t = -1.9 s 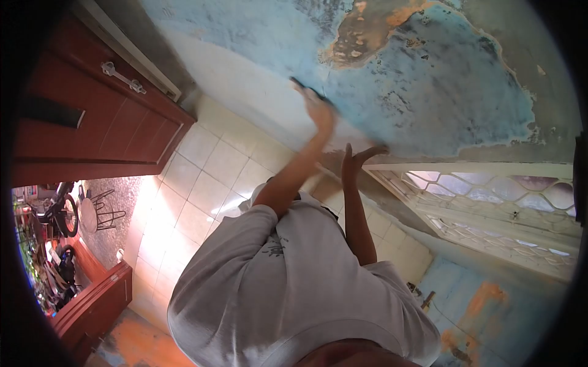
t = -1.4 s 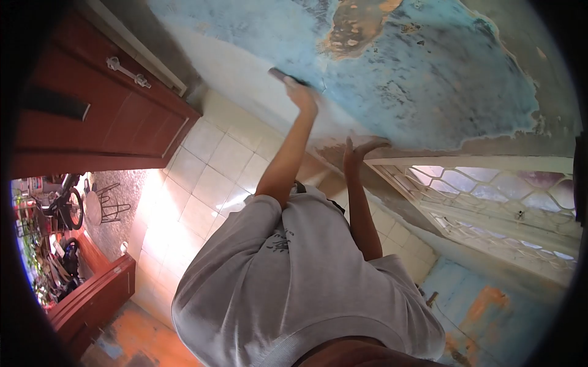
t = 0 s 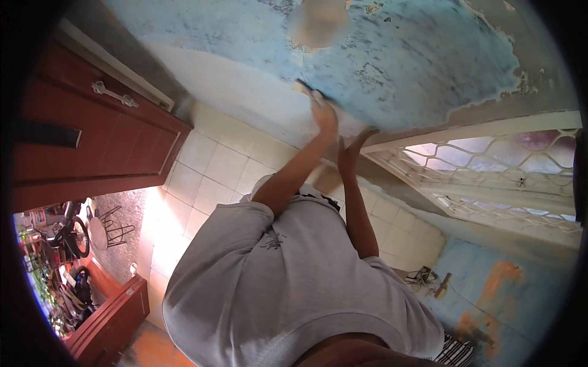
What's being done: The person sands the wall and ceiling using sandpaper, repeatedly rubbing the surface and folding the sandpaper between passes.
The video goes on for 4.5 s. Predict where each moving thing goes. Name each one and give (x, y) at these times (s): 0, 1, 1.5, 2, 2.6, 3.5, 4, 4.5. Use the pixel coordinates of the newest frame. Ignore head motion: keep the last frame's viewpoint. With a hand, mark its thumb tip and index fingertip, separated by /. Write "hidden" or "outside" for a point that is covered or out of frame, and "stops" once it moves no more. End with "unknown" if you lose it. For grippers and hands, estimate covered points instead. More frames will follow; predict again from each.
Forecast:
folded sandpaper sheet: (309, 91) (295, 86) (274, 71) (258, 75) (305, 90) (322, 89) (312, 81) (287, 72)
left hand: (308, 89)/(306, 87) (297, 83)/(291, 82) (277, 74)/(283, 72) (270, 75)/(282, 76) (305, 90)/(310, 91) (321, 93)/(328, 98) (321, 88)/(316, 82) (309, 80)/(306, 78)

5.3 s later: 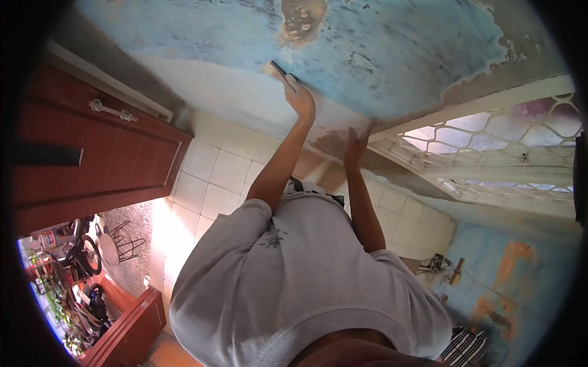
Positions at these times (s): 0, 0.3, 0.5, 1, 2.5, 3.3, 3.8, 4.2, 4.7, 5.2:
folded sandpaper sheet: (277, 72) (310, 86) (303, 102) (319, 142) (288, 184) (262, 161) (292, 104) (314, 89) (311, 97) (308, 86)
left hand: (293, 78)/(288, 73) (314, 98)/(311, 96) (294, 106)/(298, 100) (307, 139)/(310, 134) (284, 187)/(282, 180) (257, 160)/(251, 166) (282, 105)/(276, 110) (253, 71)/(240, 55) (251, 75)/(234, 52) (254, 79)/(236, 53)
right hand: (350, 127)/(374, 120) (346, 123)/(367, 117) (339, 122)/(355, 116) (325, 138)/(327, 134) (294, 183)/(296, 184) (263, 161)/(266, 161) (289, 99)/(297, 100) (303, 78)/(317, 86) (299, 81)/(314, 88) (295, 77)/(317, 85)

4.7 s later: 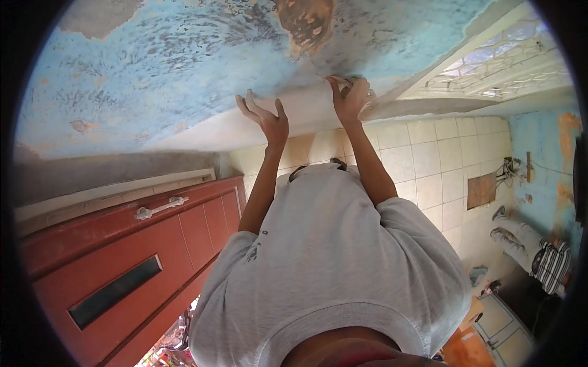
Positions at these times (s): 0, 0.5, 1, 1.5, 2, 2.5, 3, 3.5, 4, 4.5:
folded sandpaper sheet: (347, 88) (337, 80) (345, 83) (336, 79) (343, 86) (336, 76) (342, 80) (341, 79) (344, 82) (334, 78)
left hand: (279, 100)/(248, 90) (285, 103)/(251, 90) (286, 104)/(252, 90) (284, 108)/(254, 93) (275, 121)/(272, 113) (271, 112)/(263, 107) (268, 105)/(259, 105) (272, 107)/(262, 105) stops

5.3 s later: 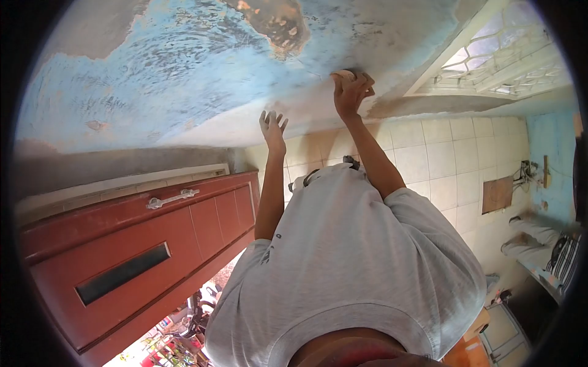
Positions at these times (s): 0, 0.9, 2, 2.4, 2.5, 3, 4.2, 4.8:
folded sandpaper sheet: (346, 78) (348, 89) (286, 103) (308, 69) (286, 66) (286, 72) (295, 79) (284, 58)
left hand: (273, 113)/(264, 111) (297, 114)/(290, 107) (283, 121)/(281, 115) (229, 122)/(220, 111) (220, 118)/(208, 108) (213, 116)/(191, 108) (241, 118)/(218, 107) (239, 120)/(218, 110)
right hand: (329, 74)/(353, 72) (344, 84)/(360, 79) (291, 116)/(280, 94) (295, 82)/(310, 58) (279, 77)/(296, 53) (273, 78)/(292, 58) (279, 85)/(300, 68) (268, 70)/(291, 47)

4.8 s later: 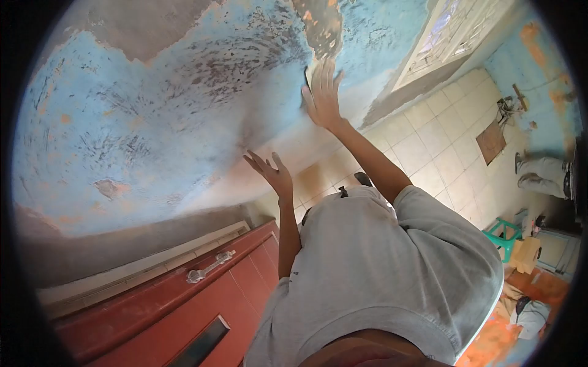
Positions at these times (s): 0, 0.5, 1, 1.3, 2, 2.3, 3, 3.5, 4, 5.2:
folded sandpaper sheet: (315, 74) (314, 80) (318, 98) (321, 89) (323, 71) (318, 66) (314, 95) (318, 72) (317, 68) (297, 195)
left hand: (275, 152)/(249, 149) (277, 155)/(252, 152) (282, 152)/(257, 148) (284, 153)/(263, 149) (282, 152)/(261, 149) (284, 150)/(260, 145) (281, 152)/(257, 149) (281, 162)/(259, 158) (285, 164)/(264, 160) (230, 227)/(228, 218)
right hand: (303, 89)/(318, 64) (305, 98)/(316, 74) (311, 106)/(319, 85) (314, 99)/(322, 77) (312, 91)/(324, 66) (308, 90)/(319, 65) (305, 107)/(314, 85) (302, 93)/(316, 70) (310, 91)/(317, 67) (301, 198)/(300, 191)

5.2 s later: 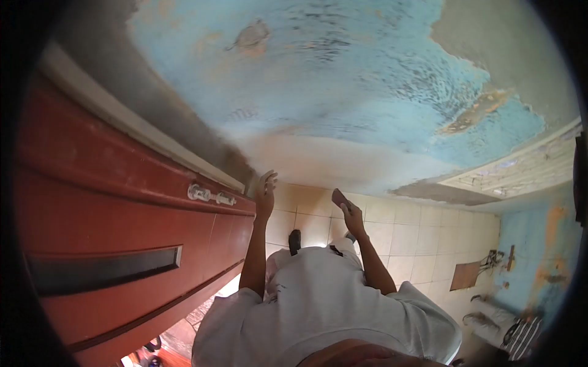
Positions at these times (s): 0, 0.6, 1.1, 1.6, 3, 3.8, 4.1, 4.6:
folded sandpaper sheet: (340, 199) (394, 107) (370, 91) (386, 36) hidden outside outside outside
left hand: (272, 178)/(274, 171) (252, 138)/(246, 121) (270, 120)/(248, 96) (234, 119)/(228, 97) (221, 129)/(224, 118) stops
right hand: (343, 203)/(343, 198) (389, 125)/(392, 104) (374, 107)/(365, 79) (371, 51)/(370, 23) unknown

